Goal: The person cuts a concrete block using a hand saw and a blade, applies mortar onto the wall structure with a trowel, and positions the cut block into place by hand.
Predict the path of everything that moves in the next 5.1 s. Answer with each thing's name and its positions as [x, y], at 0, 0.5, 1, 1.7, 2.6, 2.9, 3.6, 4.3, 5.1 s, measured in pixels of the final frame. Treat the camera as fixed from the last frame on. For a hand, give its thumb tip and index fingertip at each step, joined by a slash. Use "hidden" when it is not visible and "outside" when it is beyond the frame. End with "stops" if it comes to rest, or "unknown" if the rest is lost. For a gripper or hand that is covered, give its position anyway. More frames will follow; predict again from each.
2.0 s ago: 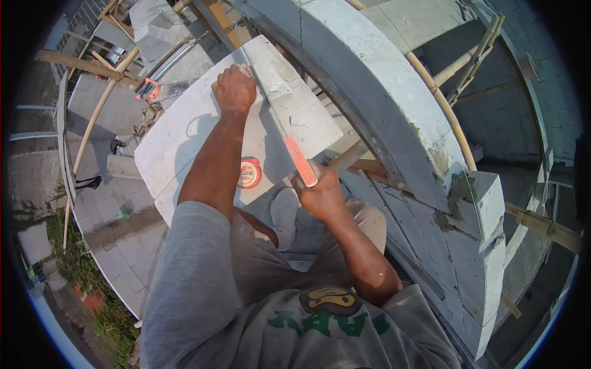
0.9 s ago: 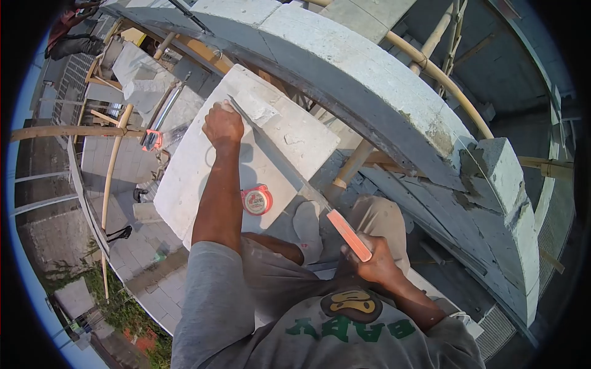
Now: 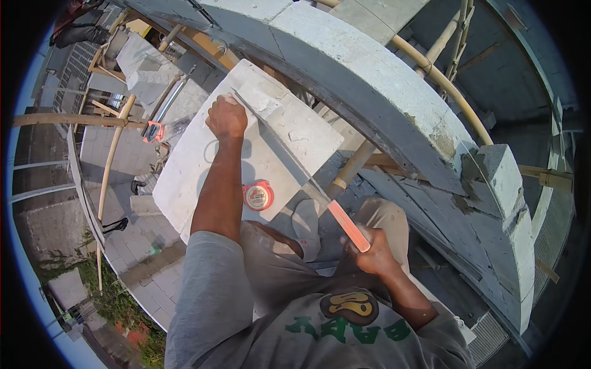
hand saw with orange handle: [307, 177] [307, 177] [306, 175] [264, 122] [311, 168] [312, 175] [289, 148] [276, 163] [248, 150]
small cut concrete block: [242, 108] [241, 108] [240, 108] [244, 108] [243, 105] [244, 106] [243, 119] [229, 145] [229, 147]
left hand: [231, 95]/[225, 102] [231, 96]/[227, 102] [232, 97]/[227, 104] [232, 96]/[227, 102] [233, 95]/[227, 101] [237, 97]/[228, 103] [256, 141]/[219, 103] [239, 163]/[212, 129] [221, 133]/[212, 136]
right hand: [343, 241]/[342, 230] [348, 245]/[346, 237] [345, 240]/[344, 230] [298, 172]/[300, 169] [351, 229]/[353, 221] [352, 246]/[354, 238] [325, 204]/[331, 195] [320, 226]/[324, 216] [293, 198]/[295, 190]

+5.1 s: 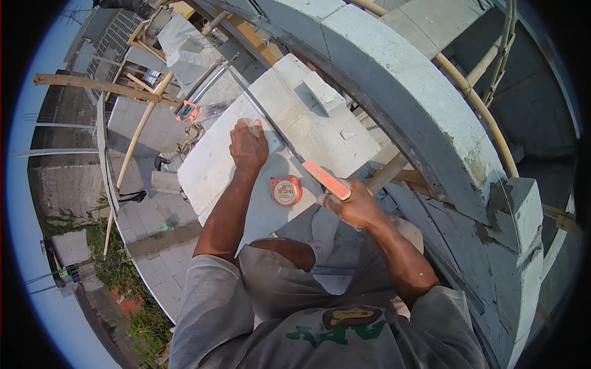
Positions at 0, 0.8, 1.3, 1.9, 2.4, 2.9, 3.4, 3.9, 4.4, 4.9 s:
hand saw with orange handle: [286, 143] [293, 148] [306, 163] [295, 151] [294, 138] [287, 144] [297, 140] [292, 155] [277, 125] [282, 135]
small cut concrete block: [265, 138] [265, 136] [263, 136] [270, 138] [265, 135] [265, 147] [263, 150] [269, 146] stops
left hand: [259, 122]/[249, 124] [259, 123]/[250, 123] [259, 123]/[250, 122] [259, 121]/[251, 121] [266, 124]/[250, 121] [253, 137]/[244, 132] [274, 171]/[244, 137] [280, 163]/[256, 130] stops
right hand: [323, 199]/[326, 191] [327, 208]/[324, 190] [349, 238]/[354, 231] [329, 209]/[333, 203] [323, 182]/[324, 175] [315, 203]/[319, 192] [328, 206]/[331, 197] [324, 221]/[328, 213] [306, 178]/[311, 169] [308, 188]/[313, 179]

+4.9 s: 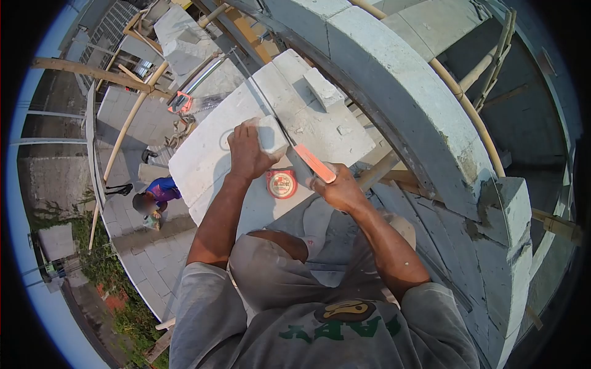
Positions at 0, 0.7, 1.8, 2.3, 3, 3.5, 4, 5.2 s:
hand saw with orange handle: [282, 127] [298, 128] stops
small cut concrete block: [269, 137] [245, 143] [414, 23] [391, 31] [390, 37] [391, 34] [395, 35] [428, 33]
left hand: [280, 153]/[258, 121] [225, 131]/[228, 131] [406, 216]/[394, 170] [398, 212]/[390, 169] [403, 219]/[396, 176] [405, 221]/[399, 179] [404, 222]/[399, 180] [393, 226]/[385, 184]
right hand: [308, 179]/[311, 171] [337, 170]/[367, 150] [412, 25]/outside [388, 35]/[399, 6] [387, 48]/[409, 15] [394, 55]/[417, 21] [418, 17]/[430, 9] [448, 49]/[434, 5]

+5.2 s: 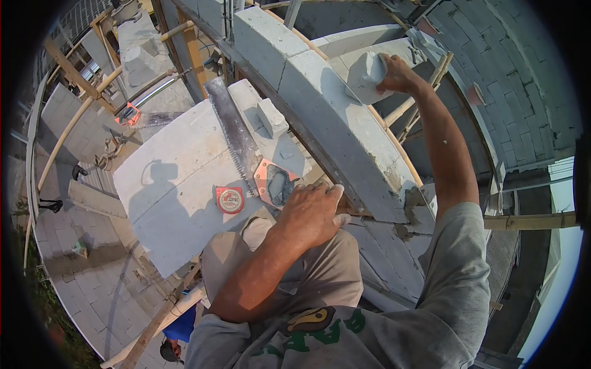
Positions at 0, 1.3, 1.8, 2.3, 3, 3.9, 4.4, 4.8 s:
small cut concrete block: [368, 78] [184, 183] [176, 192] [183, 196] [186, 211] [189, 217] stops
long machete blade: hidden hidden hidden hidden [350, 248] [185, 188] [176, 180] [180, 185]
left hand: [343, 219]/[333, 189] [169, 173]/[165, 177] [164, 199]/[157, 200] [182, 197]/[147, 191] [197, 233]/[168, 200] [200, 237]/[170, 209] stops
right hand: [382, 92]/[379, 57] [315, 223]/[317, 226] [325, 273]/[328, 267] [336, 274]/[336, 267] [369, 278]/[373, 269] [226, 229]/[230, 234] [215, 223]/[218, 228] [214, 219]/[217, 227]

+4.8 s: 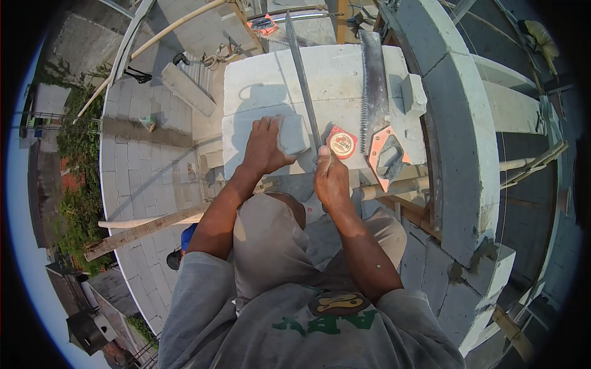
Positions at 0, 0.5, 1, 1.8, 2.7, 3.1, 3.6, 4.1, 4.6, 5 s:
small cut concrete block: [293, 136] [293, 136] [294, 135] [294, 135] [294, 137] [293, 137] [297, 139] [300, 150] [305, 153] [305, 153]
long machete blade: [307, 100] [300, 107] [319, 92] [306, 94] [307, 112] [315, 114] [322, 123] [316, 126] [316, 130] [314, 125]
left hand: [291, 157]/[279, 116] [293, 154]/[282, 115] [291, 160]/[281, 119] [290, 157]/[281, 116] [292, 157]/[283, 116] [291, 158]/[282, 118] [291, 159]/[290, 118] [295, 165]/[294, 127] [303, 177]/[298, 137] [303, 174]/[293, 129]
right hand: [323, 149]/[318, 159] [322, 148]/[321, 155] [335, 142]/[328, 155] [323, 145]/[322, 152] [325, 157]/[322, 168] [331, 167]/[330, 177] [334, 174]/[330, 181] [327, 174]/[325, 183] [329, 179]/[327, 185] [330, 173]/[331, 181]

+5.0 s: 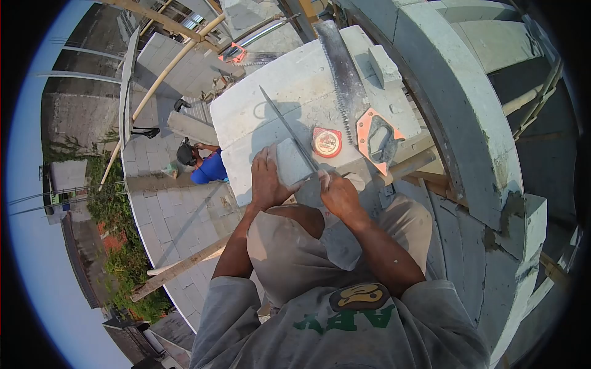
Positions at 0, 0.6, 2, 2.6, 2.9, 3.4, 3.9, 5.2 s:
small cut concrete block: [293, 163] [292, 163] [290, 163] [289, 162] [271, 159] [266, 147] [271, 154] [265, 158]
long machete blade: [292, 135] [288, 118] [287, 133] [298, 134] [303, 143] [288, 131] [289, 133] [298, 142]
left hand: [299, 182]/[274, 146] [300, 183]/[274, 147] [300, 185]/[272, 147] [298, 181]/[269, 146] [274, 171]/[251, 147] [262, 157]/[244, 130] [276, 174]/[250, 134] [279, 184]/[235, 152]
right hand: [321, 175]/[327, 182] [319, 169]/[322, 178] [318, 172]/[322, 179] [315, 167]/[324, 173] [319, 188]/[333, 175] [313, 184]/[320, 168] [302, 186]/[323, 171] [319, 189]/[326, 181]

